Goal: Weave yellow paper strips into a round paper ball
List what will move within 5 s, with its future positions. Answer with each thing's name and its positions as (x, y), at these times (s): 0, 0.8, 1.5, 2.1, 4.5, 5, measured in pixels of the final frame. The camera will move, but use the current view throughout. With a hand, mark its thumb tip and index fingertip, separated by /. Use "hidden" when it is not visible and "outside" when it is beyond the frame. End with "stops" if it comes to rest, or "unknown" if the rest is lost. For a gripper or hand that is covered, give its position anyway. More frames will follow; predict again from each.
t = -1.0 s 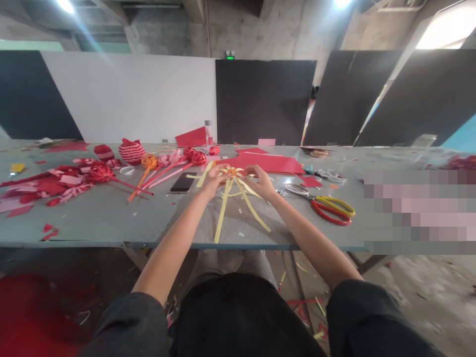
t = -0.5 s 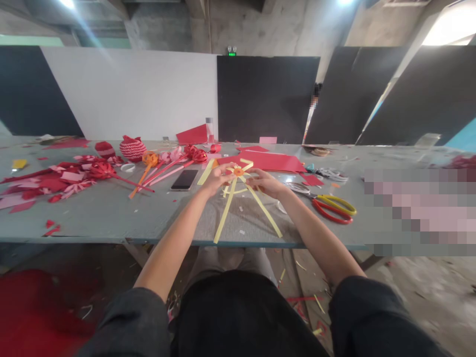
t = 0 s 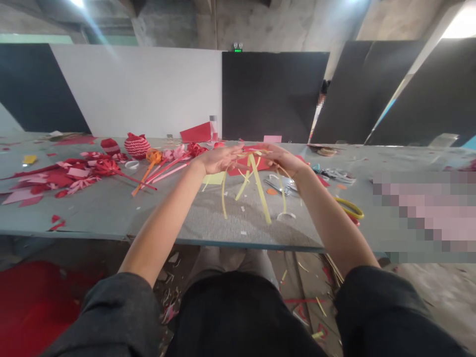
yellow paper strip star with orange center: (249, 155) (243, 185) (244, 192) (244, 192) (239, 188) (250, 188)
left hand: (238, 147)/(244, 147) (233, 167)/(236, 168) (207, 159)/(203, 156) (250, 161)/(253, 164) unknown
right hand: (260, 155)/(255, 147) (252, 187)/(245, 188) (250, 197)/(246, 199) (249, 197)/(246, 199) (290, 175)/(288, 174) (335, 192)/(329, 191)

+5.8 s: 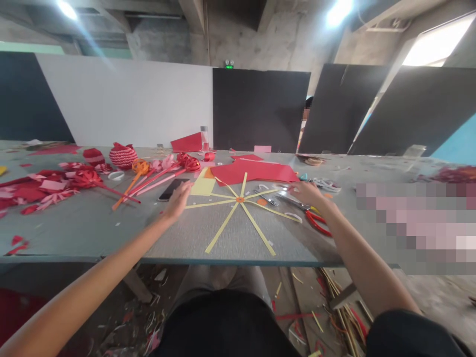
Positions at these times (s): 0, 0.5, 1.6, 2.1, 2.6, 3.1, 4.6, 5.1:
white tape roll: (292, 192) (242, 175) (244, 179) (244, 181) (244, 180) (244, 182) (256, 173) (303, 194)
left hand: (190, 186)/(197, 184) (242, 175)/(241, 168) (215, 170)/(225, 172) (200, 192)/(195, 192) (215, 223)/(225, 217) (138, 252)/(118, 267) (209, 171)/(204, 171) (200, 172)/(210, 178)
right hand: (289, 191)/(287, 192) (244, 180)/(238, 170) (241, 187)/(239, 176) (238, 191)/(237, 186) (241, 190)/(239, 184) (241, 191)/(239, 186) (250, 180)/(250, 183) (298, 193)/(297, 193)

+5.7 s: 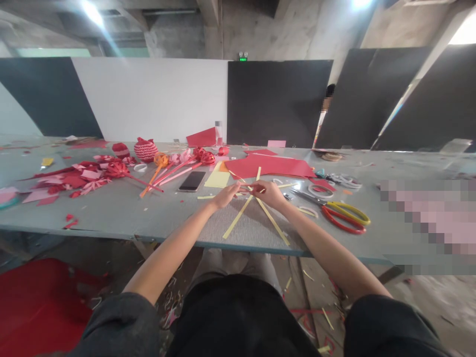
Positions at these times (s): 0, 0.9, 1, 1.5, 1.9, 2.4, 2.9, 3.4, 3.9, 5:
left hand: (240, 182)/(250, 187) (241, 187)/(241, 187) (241, 187)/(241, 189) (242, 192)/(244, 191) (220, 227)/(230, 230) (249, 257)/(257, 238) (247, 261)/(255, 238) (247, 265)/(254, 239) (246, 270)/(256, 242) (254, 193)/(251, 202)
right hand: (252, 193)/(250, 190) (253, 188)/(248, 186) (252, 189)/(251, 182) (248, 195)/(246, 191) (261, 180)/(266, 179) (256, 240)/(260, 230) (254, 241)/(258, 229) (255, 241)/(258, 229) (259, 243)/(260, 236) (258, 199)/(257, 196)

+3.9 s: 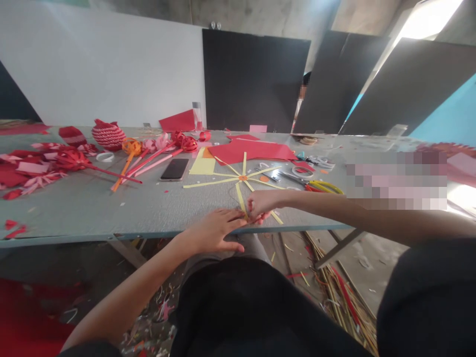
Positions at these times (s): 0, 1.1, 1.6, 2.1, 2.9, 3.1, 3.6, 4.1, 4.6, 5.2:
left hand: (244, 253)/(251, 225) (245, 178)/(243, 187) (242, 190)/(241, 191) (238, 180)/(239, 189) (255, 204)/(251, 209) (251, 208)/(252, 210) (250, 201)/(250, 203) (257, 208)/(261, 200) (272, 228)/(281, 224) (272, 230)/(283, 223)
right hand: (254, 225)/(254, 219) (250, 183)/(247, 181) (249, 187)/(247, 189) (254, 190)/(250, 194) (257, 207)/(258, 213) (257, 207)/(259, 212) (263, 197)/(255, 193) (276, 203)/(278, 206) (284, 217)/(291, 224) (285, 218)/(291, 224)

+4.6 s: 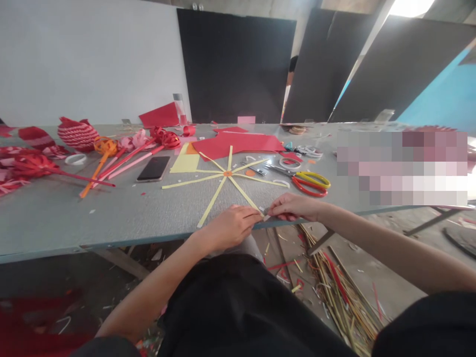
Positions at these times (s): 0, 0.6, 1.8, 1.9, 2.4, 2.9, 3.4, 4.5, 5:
left hand: (254, 227)/(265, 221) (254, 229)/(266, 221) (255, 211)/(256, 213) (252, 208)/(252, 210) (245, 203)/(247, 207) (247, 213)/(250, 216) (246, 209)/(247, 215) (278, 184)/(283, 182) (257, 190)/(262, 188)
right hand: (267, 215)/(274, 221) (268, 215)/(275, 221) (261, 204)/(268, 212) (260, 201)/(261, 210) (253, 205)/(249, 205) (255, 211)/(253, 212) (262, 220)/(260, 223) (298, 174)/(294, 169) (301, 173)/(297, 171)

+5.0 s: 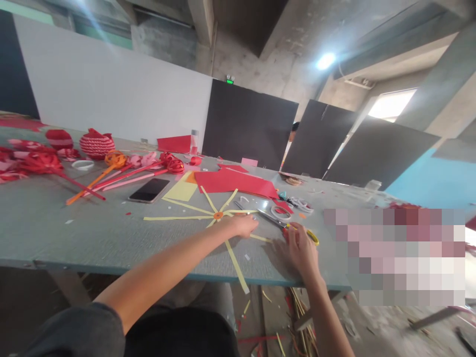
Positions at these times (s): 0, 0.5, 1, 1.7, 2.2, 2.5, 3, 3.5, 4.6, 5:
left hand: (246, 235)/(251, 234) (244, 228)/(247, 229) (238, 233)/(241, 234) (236, 207)/(234, 209) (232, 200)/(234, 201) (228, 194)/(230, 197) (235, 199)/(233, 203) (232, 198)/(232, 202) (238, 208)/(235, 206) (239, 210)/(236, 209)
right hand: (291, 228)/(288, 225) (269, 208)/(266, 214) (261, 182)/(258, 188) (263, 188)/(260, 188) (237, 203)/(231, 205) (233, 208)/(233, 208) (240, 205)/(239, 198) (238, 209)/(236, 201) (236, 204)/(238, 209) (237, 205)/(238, 210)

